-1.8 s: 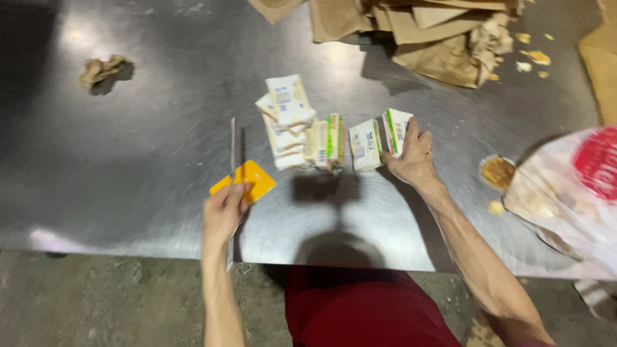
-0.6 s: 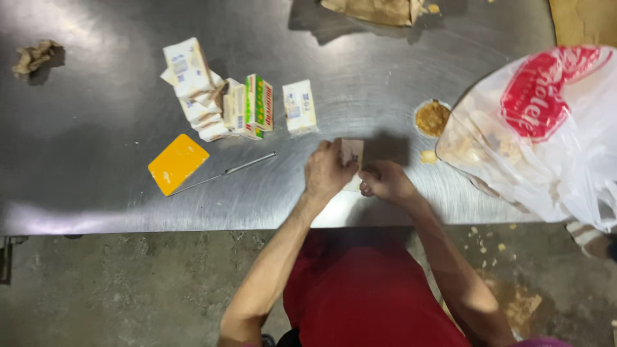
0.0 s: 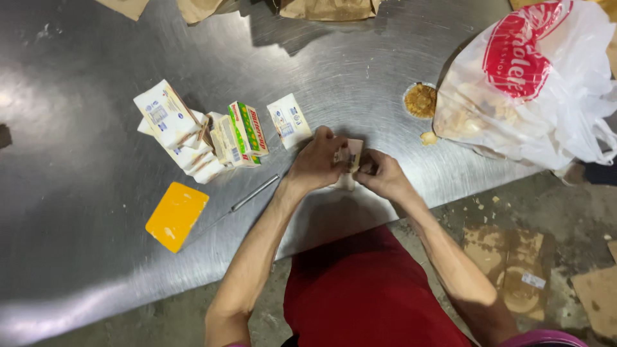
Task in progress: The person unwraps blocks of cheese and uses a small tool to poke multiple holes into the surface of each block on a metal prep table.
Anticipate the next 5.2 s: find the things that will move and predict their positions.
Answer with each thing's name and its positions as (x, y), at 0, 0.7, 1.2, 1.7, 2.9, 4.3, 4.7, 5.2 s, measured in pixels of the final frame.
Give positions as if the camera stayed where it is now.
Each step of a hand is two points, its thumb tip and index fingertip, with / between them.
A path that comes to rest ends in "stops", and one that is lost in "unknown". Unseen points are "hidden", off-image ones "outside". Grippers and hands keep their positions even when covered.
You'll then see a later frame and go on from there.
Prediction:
paper-wrapped cheese block: (350, 162) (342, 187) (336, 177) (331, 172) (343, 172) (349, 159) (337, 148) (331, 162)
left hand: (343, 162)/(344, 143) (340, 181)/(339, 167) (309, 172)/(302, 168) (332, 185)/(318, 174) (313, 182)/(309, 173) (337, 189)/(340, 159) (318, 182)/(313, 168) (319, 199)/(318, 198)
right hand: (358, 174)/(361, 165) (359, 190)/(360, 173) (354, 179)/(345, 148) (350, 180)/(346, 162) (383, 167)/(389, 162) (369, 185)/(368, 149) (397, 168)/(391, 163) (366, 192)/(376, 191)

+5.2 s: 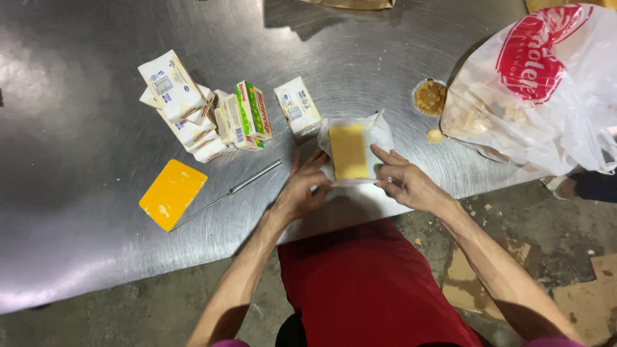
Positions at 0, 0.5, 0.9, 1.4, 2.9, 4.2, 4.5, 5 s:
paper-wrapped cheese block: (348, 151) (392, 155) (394, 145) (404, 123) stops
paper-wrapped cheese block: (298, 106) (298, 106) (298, 106) (321, 106) (346, 146) (328, 149) (324, 154) (341, 163)
left hand: (327, 189)/(327, 188) (347, 149)/(334, 141) (355, 151)/(348, 154) (340, 120)/(320, 107) (330, 147)/(324, 153) (326, 151)/(327, 139) (313, 146)/(310, 145) (312, 144)/(314, 142)
right hand: (377, 187)/(387, 187) (422, 143)/(412, 121) (401, 106)/(403, 106) (377, 81)/(377, 77) (351, 162)/(361, 146) (348, 163)/(345, 151) (358, 159)/(364, 158) (355, 148)/(353, 132)

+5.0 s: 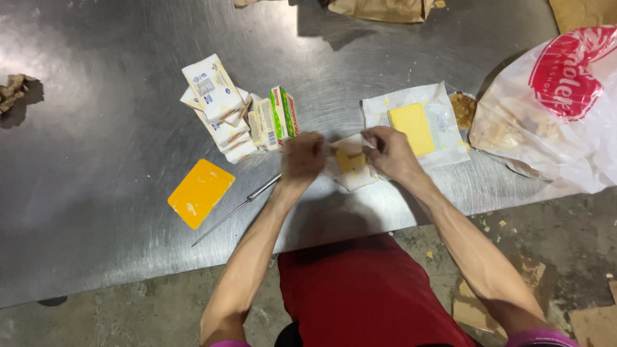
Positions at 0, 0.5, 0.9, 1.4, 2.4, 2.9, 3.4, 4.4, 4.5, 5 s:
paper-wrapped cheese block: (352, 162) (356, 160) (354, 154) (359, 148) (352, 147) (355, 139) (355, 154) (361, 168) stops
paper-wrapped cheese block: (283, 113) (283, 113) (283, 113) (283, 113) (283, 113) (283, 113) (283, 113) (286, 113) (281, 109) (289, 96)
paper-wrapped cheese block: (263, 124) (263, 124) (263, 124) (263, 124) (263, 124) (263, 124) (263, 124) (275, 118) (277, 122) (269, 107)
left hand: (322, 143)/(324, 142) (330, 146)/(330, 146) (338, 135)/(341, 125) (338, 117)/(339, 117) (349, 160)/(336, 136) (344, 163)/(340, 146) (342, 189)/(335, 164) (187, 102)/(189, 112) (203, 87)/(210, 82) (207, 82)/(217, 77)
right hand: (364, 148)/(363, 133) (382, 130)/(385, 129) (380, 134)/(369, 125) (374, 122)/(378, 128) (366, 118)/(364, 117) (375, 163)/(377, 141) (371, 196)/(378, 171) (268, 134)/(280, 105) (262, 138)/(280, 99) (305, 104)/(304, 75)

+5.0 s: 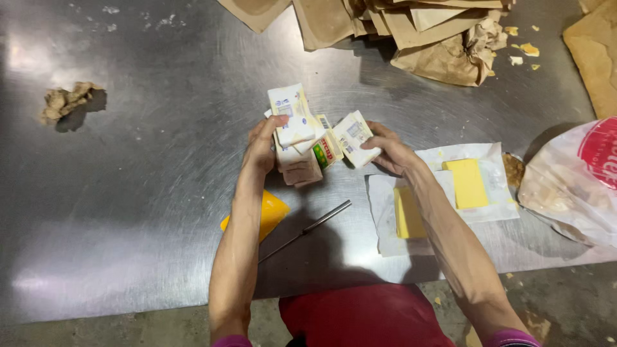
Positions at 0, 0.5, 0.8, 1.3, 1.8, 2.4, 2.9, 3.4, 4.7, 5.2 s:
metal spatula knife: (303, 231) (303, 231) (303, 231) (303, 231) (303, 231) (303, 231) (303, 231) (303, 231) (320, 211) (299, 127)
paper-wrapped cheese block: (408, 212) (408, 212) (408, 212) (408, 212) (408, 212) (408, 212) (408, 212) (408, 212) (409, 216) (426, 220)
paper-wrapped cheese block: (356, 139) (372, 134) (372, 134) (364, 135) (303, 117) (293, 111) (293, 111) (293, 111) (293, 111) (293, 123)
paper-wrapped cheese block: (363, 170) (363, 170) (363, 170) (363, 170) (327, 112) (323, 126) stops
paper-wrapped cheese block: (326, 147) (331, 138) (328, 116) (335, 157) (305, 150) (300, 143) stops
stack of wrapped cheese blocks: (293, 117) (294, 110) (294, 117) (298, 121) (270, 96) (262, 86) (221, 99) (231, 137) (247, 139) (247, 139)
stack of wrapped cheese blocks: (299, 166) (297, 165) (297, 165) (297, 165) (275, 149) (270, 132) stops
left hand: (286, 120)/(289, 117) (285, 114)/(291, 107) (286, 119)/(291, 113) (288, 124)/(290, 116) (256, 108)/(263, 107) (259, 82)/(242, 82) (216, 104)/(218, 95) (235, 140)/(227, 144) (328, 215)/(317, 211) (305, 136)/(282, 126)
right hand: (364, 148)/(360, 124) (325, 163)/(329, 119) (331, 133)/(328, 115) (362, 144)/(370, 133) (303, 144)/(326, 117) (271, 70)/(257, 86) (236, 89)/(231, 85) (336, 120)/(329, 117) (434, 245)/(443, 235) (471, 255)/(471, 246)

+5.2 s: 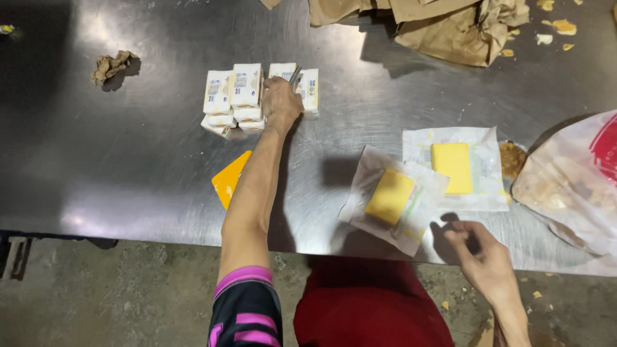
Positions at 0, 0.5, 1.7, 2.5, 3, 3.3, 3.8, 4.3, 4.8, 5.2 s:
metal spatula knife: (292, 83) (293, 168) (211, 76) (234, 75) stops
paper-wrapped cheese block: (282, 77) (308, 162) (287, 173) (290, 174) (300, 179) (304, 178) (302, 186) (313, 189) (315, 190) (314, 173)
left hand: (298, 93)/(275, 81) (311, 180)/(287, 157) (243, 82)/(258, 60) (283, 194)/(280, 185) (301, 196)/(294, 184) (297, 192)/(294, 183) (278, 184)/(276, 182) (294, 174)/(296, 169) (299, 165)/(306, 166) (295, 157)/(302, 142)
right hand: (447, 238)/(454, 229) (412, 213)/(414, 203) (298, 193)/(301, 151) (306, 192)/(311, 183) (320, 200)/(325, 207) (323, 198)/(326, 205) (330, 190)/(334, 202) (341, 175)/(338, 170) (337, 169)/(332, 165) (335, 157)/(342, 142)

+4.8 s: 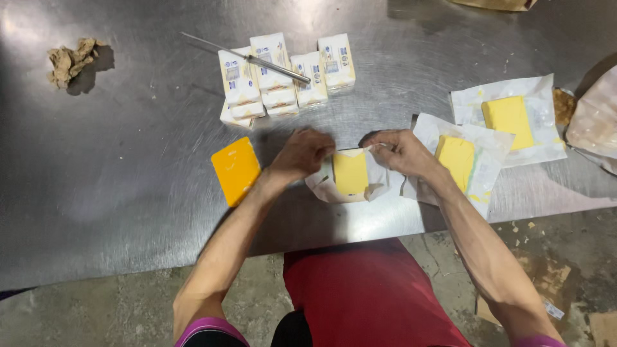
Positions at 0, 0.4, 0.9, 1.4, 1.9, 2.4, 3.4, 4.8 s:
paper-wrapped cheese block: (350, 173) (348, 155) (343, 149) (317, 179) (305, 190) (312, 191) (300, 181) (300, 181)
paper-wrapped cheese block: (336, 62) (336, 62) (336, 62) (336, 62) (335, 53) (352, 70) (369, 132) (378, 140)
left hand: (324, 147)/(330, 147) (320, 139)/(326, 122) (313, 181)/(315, 175) (286, 210)/(284, 207) (249, 202)/(247, 183) (292, 196)/(293, 180) (347, 162)/(343, 151) (366, 159)/(362, 156)
right hand: (371, 145)/(363, 142) (368, 134)/(373, 115) (367, 179)/(372, 177) (366, 167)/(364, 164) (317, 82)/(305, 26) (340, 93)/(353, 54) (384, 142)/(385, 134) (385, 163)/(392, 171)

